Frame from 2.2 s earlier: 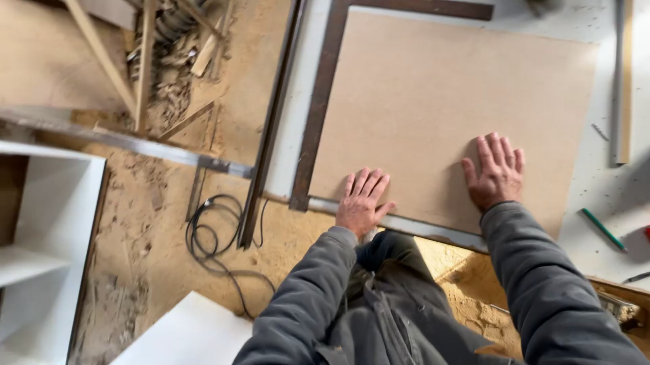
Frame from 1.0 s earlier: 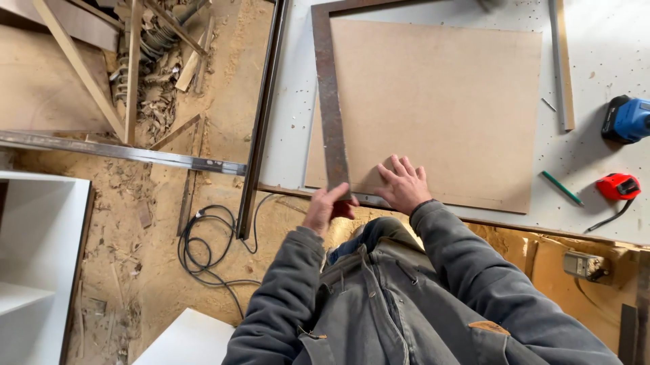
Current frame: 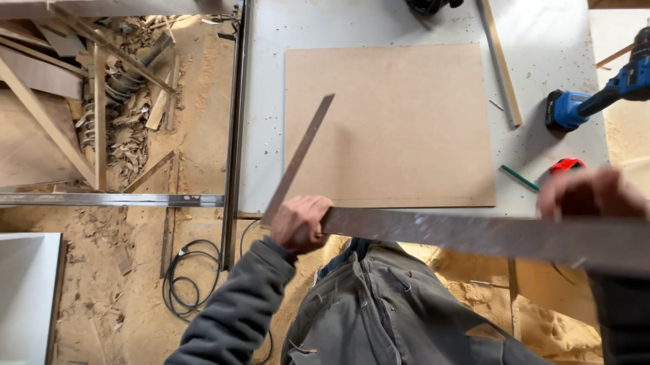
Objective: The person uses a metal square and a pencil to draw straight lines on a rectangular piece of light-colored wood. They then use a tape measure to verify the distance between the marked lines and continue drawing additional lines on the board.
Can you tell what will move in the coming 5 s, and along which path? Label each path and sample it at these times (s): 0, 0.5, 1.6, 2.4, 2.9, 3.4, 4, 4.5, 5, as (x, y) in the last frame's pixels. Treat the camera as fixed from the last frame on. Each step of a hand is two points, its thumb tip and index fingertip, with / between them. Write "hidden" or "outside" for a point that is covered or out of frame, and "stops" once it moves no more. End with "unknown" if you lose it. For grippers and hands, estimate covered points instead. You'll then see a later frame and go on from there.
dark metal L-shaped square: (447, 233) (322, 125) (403, 137) (430, 155) (425, 143) (415, 139) (414, 135) (405, 145) (402, 150)
green pencil: (521, 178) (521, 178) (521, 178) (521, 178) (521, 178) (514, 180) (450, 203) (485, 221) (488, 220)
left hand: (330, 215)/(330, 211) (341, 147)/(356, 182) (329, 246)/(325, 234) (331, 237)/(346, 204) (353, 232)/(349, 189) (368, 221)/(370, 199) (364, 221)/(365, 201) (311, 215)/(305, 195) (308, 218)/(301, 200)
right hand: (549, 232)/(520, 228) (386, 252)/(396, 217) (393, 213)/(380, 213) (425, 230)/(416, 245) (434, 236)/(439, 240) (512, 190)/(519, 182) (437, 211)/(446, 201) (463, 222)/(492, 209) (466, 219)/(489, 205)

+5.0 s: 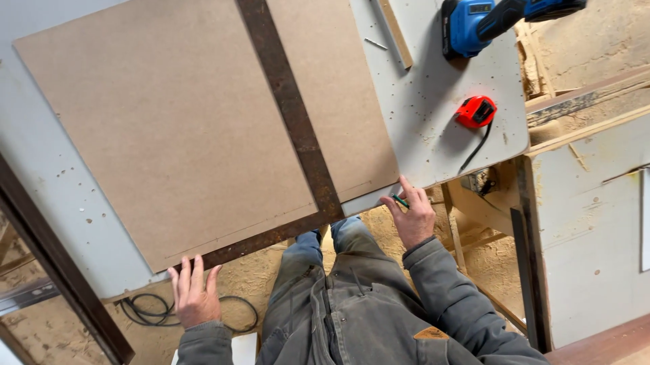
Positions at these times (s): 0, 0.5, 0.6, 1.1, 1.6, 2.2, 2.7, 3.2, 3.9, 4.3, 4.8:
dark metal L-shaped square: (295, 117) (317, 115) (322, 114) (331, 115) (332, 112) (333, 124) (334, 115) (329, 116) stops
green pencil: (402, 203) (394, 199) stops
left hand: (217, 268)/(198, 257) (235, 263)/(223, 252) (241, 262)/(229, 251) (251, 256)/(238, 244) stops
right hand: (382, 200)/(402, 175) (369, 207)/(401, 179) stops

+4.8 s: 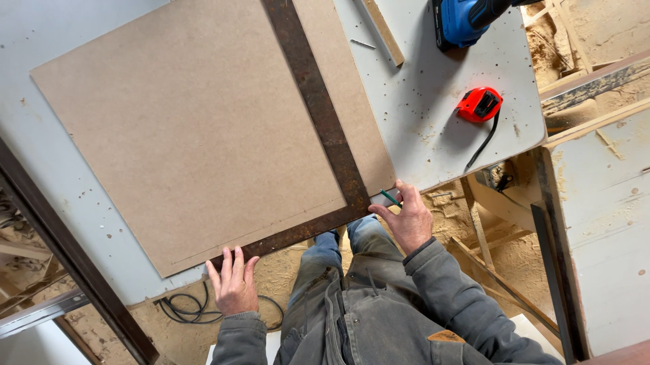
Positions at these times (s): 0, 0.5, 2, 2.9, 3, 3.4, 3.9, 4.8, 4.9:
green pencil: (392, 199) (391, 199) (395, 186) (395, 186) (395, 187) (395, 188) (419, 197) (389, 205) (388, 207)
left hand: (256, 260)/(238, 250) (256, 259)/(238, 249) (254, 263)/(237, 251) (256, 262)/(239, 250) (256, 262)/(238, 251) (267, 260)/(246, 247) (320, 236)/(307, 217) stops
right hand: (371, 211)/(399, 183) (370, 210)/(397, 184) (370, 208)/(400, 182) (371, 209)/(400, 183) (371, 210)/(399, 184) (369, 210)/(399, 183) (407, 192)/(400, 194) (376, 200)/(378, 191) (376, 201)/(377, 194)

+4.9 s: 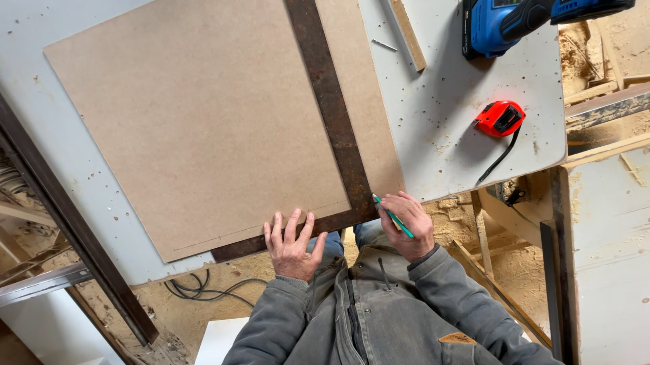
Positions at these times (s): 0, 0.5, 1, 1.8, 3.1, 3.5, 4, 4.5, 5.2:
green pencil: (394, 217) (392, 217) (393, 214) (390, 196) (337, 10) outside outside outside (380, 146)
right hand: (382, 209)/(384, 202) (381, 208)/(382, 201) (382, 205)/(383, 200) (378, 188)/(379, 181) (323, 6)/(325, 2) outside outside outside (367, 143)/(370, 139)

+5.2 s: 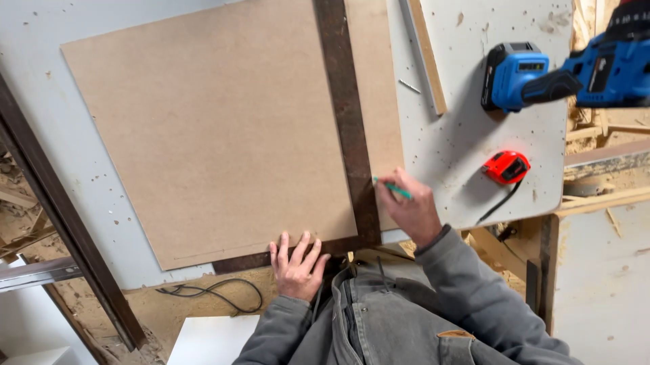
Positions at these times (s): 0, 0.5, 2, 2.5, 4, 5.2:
dark metal L-shaped square: (352, 137) (357, 156) (226, 256) (214, 225) (112, 164) (112, 164)
green pencil: (394, 189) (401, 241) (341, 327) (346, 318) hidden (406, 258)
red tape measure: (506, 167) (506, 167) (506, 167) (506, 167) (460, 193) (333, 281)
left hand: (326, 256)/(319, 242) (326, 258)/(318, 244) (246, 331)/(261, 323) (244, 288)/(275, 286) (402, 243)/(404, 237) (349, 282)/(341, 271)
right hand: (381, 184)/(384, 180) (389, 235)/(390, 230) (326, 334)/(327, 308) (348, 323)/(346, 298) (447, 211)/(474, 185) (380, 279)/(383, 271)

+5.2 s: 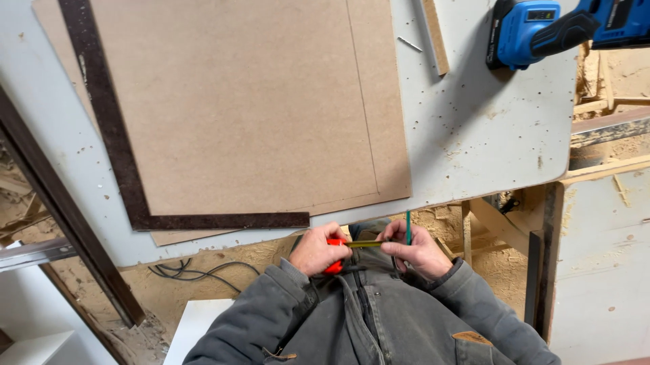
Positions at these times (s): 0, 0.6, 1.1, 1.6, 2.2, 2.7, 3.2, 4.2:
green pencil: (408, 228) (404, 203) stops
red tape measure: (333, 257) (291, 234) (293, 229) (295, 228) (295, 230) (294, 227) (295, 228) (296, 233)
left hand: (350, 254)/(342, 244) (301, 216)/(300, 214) (296, 212)/(295, 214) stops
right hand: (383, 249)/(385, 242) (375, 204)/(377, 200) stops

